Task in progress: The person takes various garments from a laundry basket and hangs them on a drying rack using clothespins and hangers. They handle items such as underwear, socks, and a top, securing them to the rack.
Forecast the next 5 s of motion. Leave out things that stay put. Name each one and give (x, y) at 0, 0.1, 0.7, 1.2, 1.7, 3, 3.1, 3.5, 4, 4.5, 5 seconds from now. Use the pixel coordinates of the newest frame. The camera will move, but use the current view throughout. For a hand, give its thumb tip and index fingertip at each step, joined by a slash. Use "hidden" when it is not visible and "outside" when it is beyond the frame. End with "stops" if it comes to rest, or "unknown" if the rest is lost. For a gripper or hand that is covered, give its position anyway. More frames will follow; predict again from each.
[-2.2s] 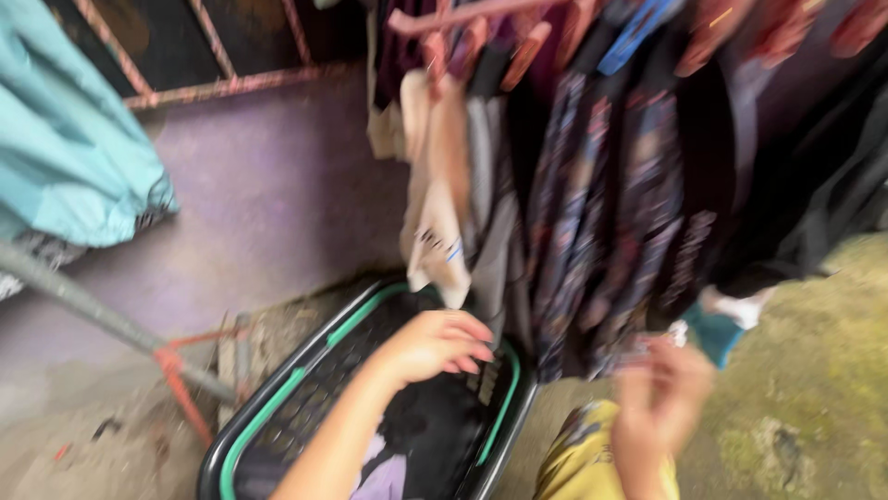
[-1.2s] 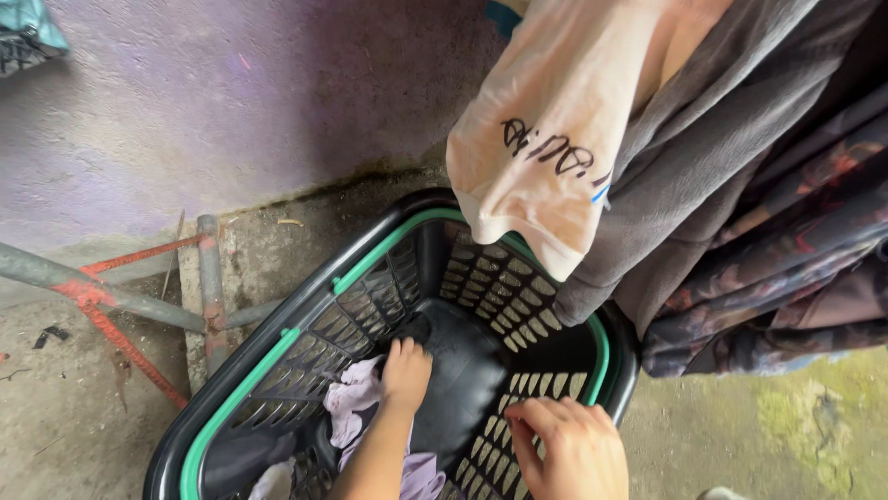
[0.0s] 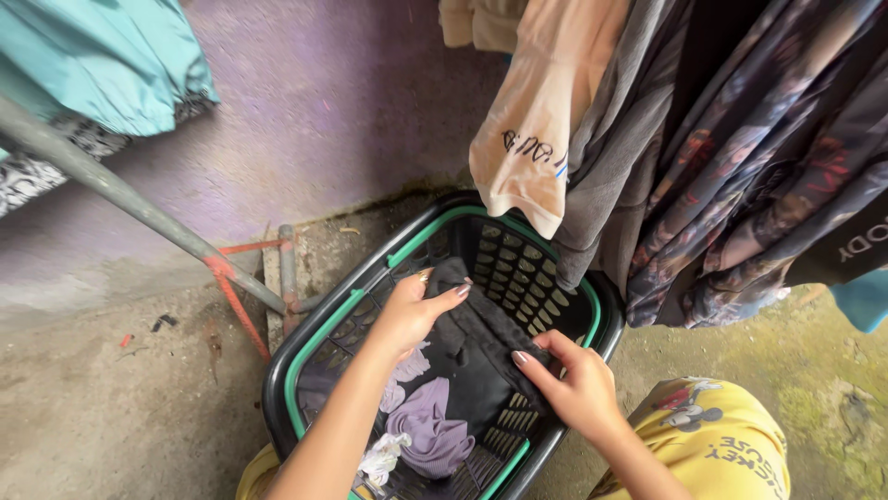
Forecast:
pair of black socks: (479, 333) (473, 320) (414, 246) (395, 252) (391, 260) (498, 393) (514, 323) (557, 348) (726, 262) outside outside
left hand: (464, 292)/(466, 284) (453, 284)/(455, 278) (396, 193)/(409, 190) (371, 203)/(387, 199) (348, 231)/(367, 218) (505, 346)/(491, 325) (503, 372)/(486, 346) (591, 326)/(582, 295) (761, 109)/(740, 165) outside unknown
right hand: (520, 360)/(535, 355) (533, 350)/(534, 352) (435, 361)/(465, 386) (492, 264)/(459, 281) (532, 264)/(508, 249) (540, 286)/(523, 283) (548, 290)/(536, 212) (582, 270)/(555, 258) (835, 174)/(824, 156) outside outside

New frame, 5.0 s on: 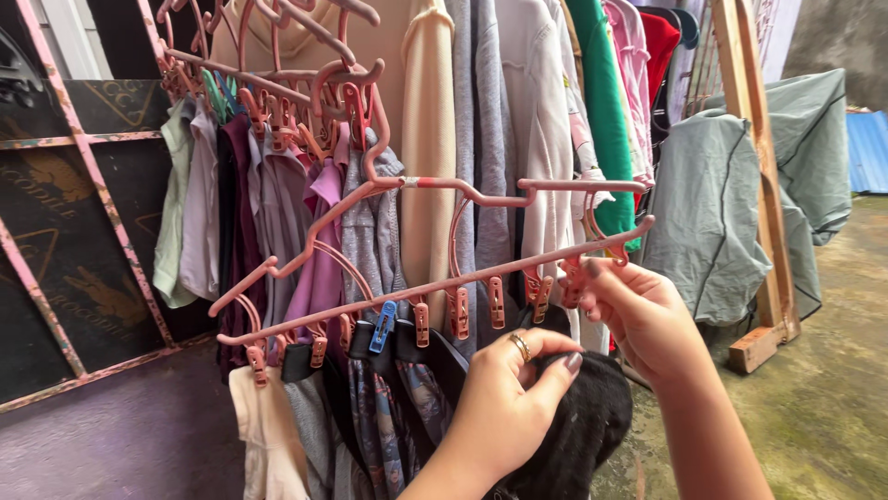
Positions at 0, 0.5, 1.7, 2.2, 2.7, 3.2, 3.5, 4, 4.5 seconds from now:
pair of black socks: (583, 424) (556, 419) (615, 430) (589, 388) (592, 370) hidden hidden hidden hidden
left hand: (573, 360)/(575, 354) (554, 350)/(556, 338) (557, 293)/(584, 306) (577, 455)/(557, 422) outside outside outside outside outside
right hand: (599, 266)/(577, 263) (602, 294)/(581, 284) (601, 336)/(590, 317) (573, 407)/(572, 375) outside/(586, 499) outside outside outside outside

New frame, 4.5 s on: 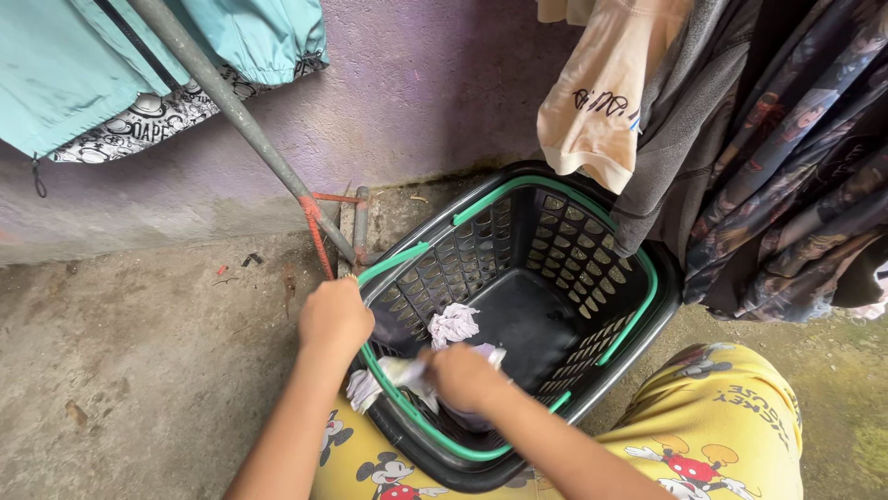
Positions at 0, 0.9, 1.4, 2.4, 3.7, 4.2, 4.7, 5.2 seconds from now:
white and yellow underwear: (395, 378) (506, 278) (458, 271) (510, 213) hidden (449, 375) (417, 373) (419, 307)
pale pink underwear: (452, 325) (452, 325) (452, 325) (452, 325) (451, 339) (444, 345) (441, 323) (501, 282)
left hand: (357, 310)/(354, 300) (445, 275)/(457, 255) (329, 202)/(352, 188) (385, 231)/(399, 216) unknown
right hand: (434, 378)/(421, 360) (554, 223)/(545, 244) (585, 290)/(580, 281) (655, 184)/(652, 161) (462, 327)/(451, 321) (469, 358)/(457, 349) (444, 294)/(431, 294) (534, 281)/(528, 282)

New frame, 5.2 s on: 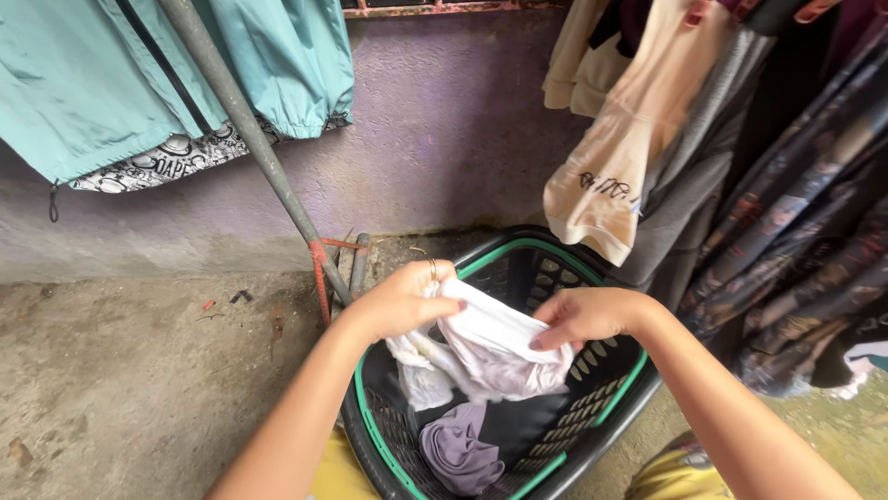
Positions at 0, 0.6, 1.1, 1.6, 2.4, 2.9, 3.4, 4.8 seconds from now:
white and yellow underwear: (423, 368) (395, 379) (400, 367) (396, 389) (359, 375) (429, 356) (520, 333) (594, 232)
pale pink underwear: (502, 344) (517, 323) (529, 323) (539, 338) (511, 361) (539, 334) (462, 352) (640, 270)
left hand: (461, 311)/(449, 307) (417, 322)/(400, 305) (393, 291)/(373, 272) (379, 314)/(374, 296) (407, 299)/(412, 291) (451, 256)/(459, 185) (518, 227)/(580, 169) (614, 222)/(625, 186)
right hand: (536, 347)/(529, 348) (611, 374)/(597, 363) (673, 300)/(657, 290) (720, 257)/(690, 237) (649, 353)/(633, 314) (503, 180)/(491, 183) (536, 207)/(498, 201) (637, 186)/(631, 187)

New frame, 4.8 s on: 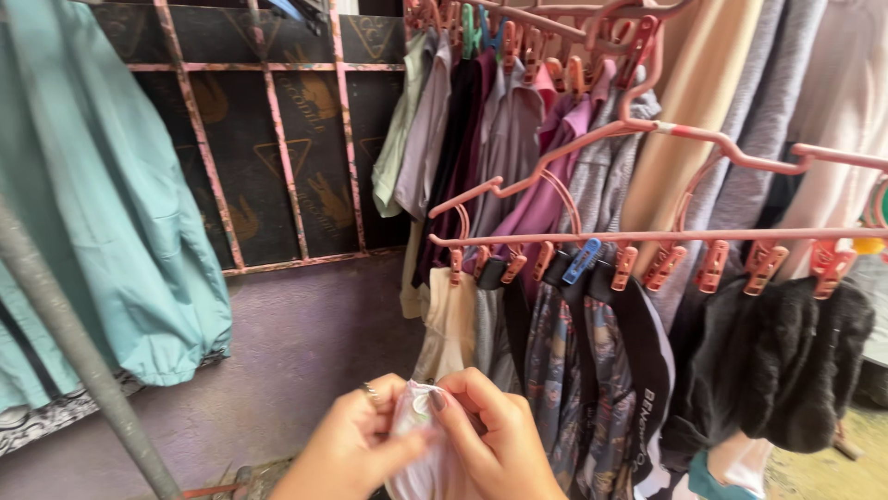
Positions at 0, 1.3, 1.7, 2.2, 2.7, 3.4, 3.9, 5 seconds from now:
white and yellow underwear: (416, 444) (440, 446) (569, 416) (586, 457) (647, 432) (637, 416) (609, 405) (788, 346)
pale pink underwear: (447, 475) (420, 459) (546, 433) (560, 461) (625, 444) (608, 427) (582, 412) (787, 354)
left hand: (428, 435)/(433, 403) (438, 413)/(444, 418) (535, 343)/(534, 361) (543, 385)/(543, 406) (587, 369)/(588, 387) (597, 368)/(595, 386) (586, 371)/(584, 390) (671, 266)/(668, 266)
right hand: (440, 402)/(439, 402) (588, 337)/(593, 330) (607, 348)/(613, 327) (640, 312)/(644, 300) (682, 342)/(691, 310) (688, 293)/(685, 270) (718, 287)/(690, 273) (712, 272)/(675, 265)

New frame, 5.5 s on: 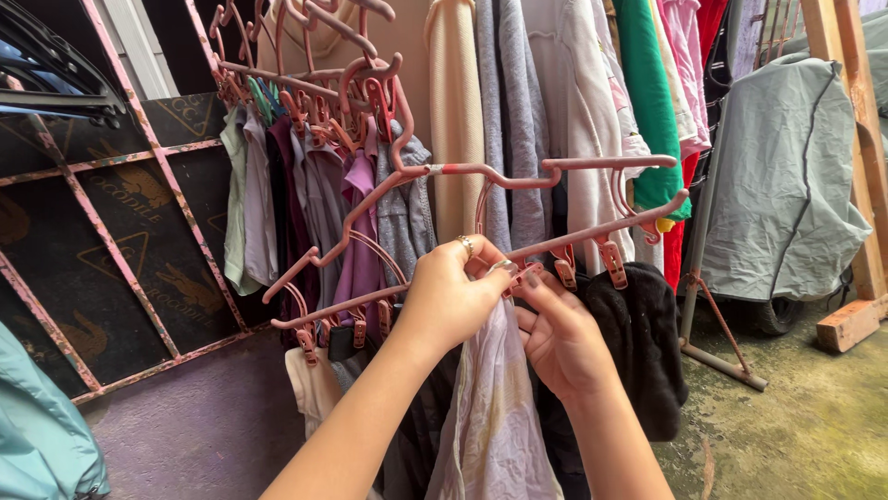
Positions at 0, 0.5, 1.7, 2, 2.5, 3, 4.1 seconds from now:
white and yellow underwear: (497, 410) (499, 422) (464, 431) stops
pale pink underwear: (472, 431) (475, 444) (481, 466) stops
pink clip hanger with pegs: (475, 236) (475, 236) (475, 236) (472, 238) (479, 233) (484, 182) (402, 44)
left hand: (506, 267)/(502, 273) (501, 280)/(496, 272) outside outside/(486, 499) (404, 435)/(404, 429) (357, 358)/(354, 340) (309, 291)/(265, 245)
right hand: (533, 284)/(514, 269) (511, 306)/(514, 274) (583, 405)/(597, 397) (542, 220)/(534, 179) (523, 199)/(523, 160) (565, 144)/(558, 106) outside

